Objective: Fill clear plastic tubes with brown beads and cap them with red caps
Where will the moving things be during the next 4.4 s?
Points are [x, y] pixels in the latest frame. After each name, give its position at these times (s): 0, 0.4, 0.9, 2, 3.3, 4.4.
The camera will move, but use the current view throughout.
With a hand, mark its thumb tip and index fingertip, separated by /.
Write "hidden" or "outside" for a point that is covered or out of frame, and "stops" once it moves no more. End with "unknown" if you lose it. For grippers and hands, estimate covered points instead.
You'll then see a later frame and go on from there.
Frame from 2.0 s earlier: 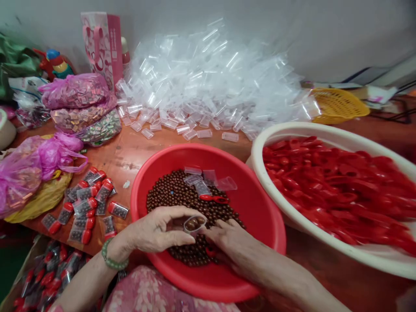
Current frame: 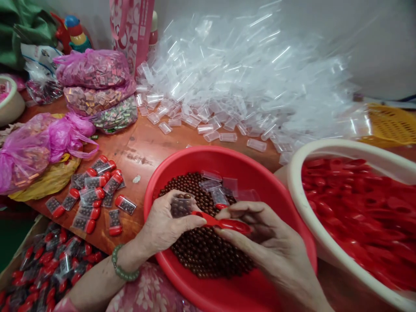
clear plastic tube: [183, 205] [183, 204] [183, 203] [192, 218] [190, 215] [182, 212]
red hinged cap: [222, 224] [202, 217] [200, 214] [204, 209] [201, 205] [190, 202]
left hand: [209, 221]/[194, 206] [201, 210]/[195, 202] [199, 211]/[197, 202] [204, 228]/[204, 226] [202, 226]/[213, 214] [200, 221]/[196, 223]
right hand: [220, 226]/[227, 215] [205, 223]/[194, 202] [211, 220]/[194, 197] [208, 213]/[197, 202] [205, 210]/[196, 194] [178, 227]/[183, 190]

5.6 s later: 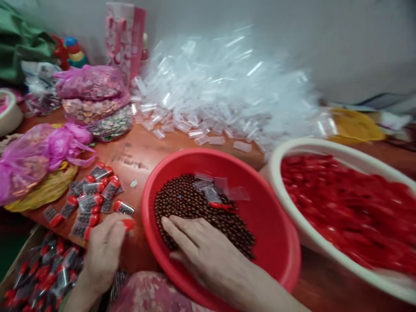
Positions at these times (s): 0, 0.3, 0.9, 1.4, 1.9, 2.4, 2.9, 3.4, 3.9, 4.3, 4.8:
clear plastic tube: [120, 228] [87, 198] [95, 227] stops
red hinged cap: [128, 224] [99, 198] [107, 226] stops
clear plastic tube: [202, 185] [202, 185] hidden hidden [183, 221] [183, 214] [190, 221] [179, 206] [179, 205] [178, 206] [185, 211]
left hand: [122, 218]/[134, 227] [110, 210]/[104, 199] [168, 213]/[175, 206] [162, 211]/[174, 203] [174, 227]/[175, 200] [190, 221]/[197, 213] [195, 229]/[200, 224] [183, 212]/[188, 207] [187, 211]/[189, 209] [188, 212]/[190, 209] [202, 212]/[196, 210]
right hand: [177, 241]/[167, 219] [219, 195]/[222, 199] [196, 180]/[193, 180] [167, 221]/[164, 224] [181, 229]/[176, 226] [201, 226]/[198, 225] [205, 224]/[200, 223] [204, 249]/[201, 243] [229, 206]/[223, 208] [216, 208]/[209, 203] [221, 205]/[216, 198]

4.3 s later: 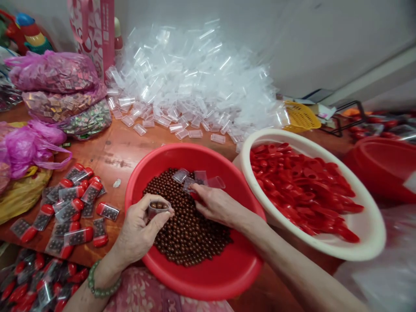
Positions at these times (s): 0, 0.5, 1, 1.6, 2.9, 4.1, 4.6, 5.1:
clear plastic tube: [159, 208] [167, 211] [169, 212] [171, 214] [165, 219] hidden hidden hidden
red hinged cap: [196, 196] [199, 198] [185, 207] [181, 204] [167, 209] hidden hidden hidden
bunch of filled red-capped tubes: [68, 209] [68, 209] [68, 209] [68, 209] [68, 209] [68, 209] [69, 223] [65, 226]
left hand: [171, 212]/[172, 208] [183, 212]/[178, 208] [183, 217]/[181, 212] [184, 219]/[185, 214] [187, 221]/[191, 216] [94, 230]/[120, 208] [118, 237]/[101, 221] [106, 243]/[72, 224]
right hand: [197, 201]/[191, 196] [201, 200]/[197, 194] [189, 209]/[174, 197] [186, 211]/[180, 199] [166, 235]/[165, 197] [119, 233]/[108, 215] [104, 213]/[89, 193] [93, 211]/[79, 185]

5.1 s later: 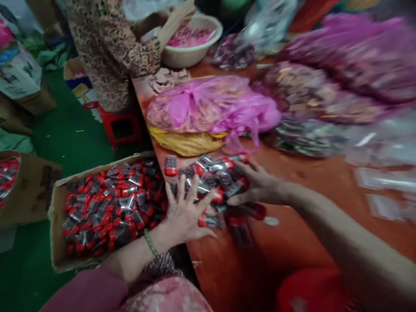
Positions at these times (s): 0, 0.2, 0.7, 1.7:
bunch of filled red-capped tubes: [208, 184] [207, 182] [182, 185] [124, 186]
left hand: [223, 237]/[217, 191] [220, 225]/[214, 188] [190, 220]/[186, 200] [191, 169]/[196, 160]
right hand: [228, 197]/[233, 161] [226, 203]/[225, 162] [201, 208]/[187, 169] [259, 237]/[256, 188]

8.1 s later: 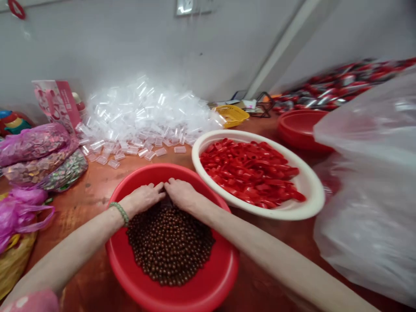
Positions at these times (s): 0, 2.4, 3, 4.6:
clear plastic tube: hidden [169, 176] [163, 183] [150, 197]
left hand: [154, 194]/[166, 193] [177, 188]/[172, 175] [168, 194]/[164, 182] [158, 211]/[158, 216]

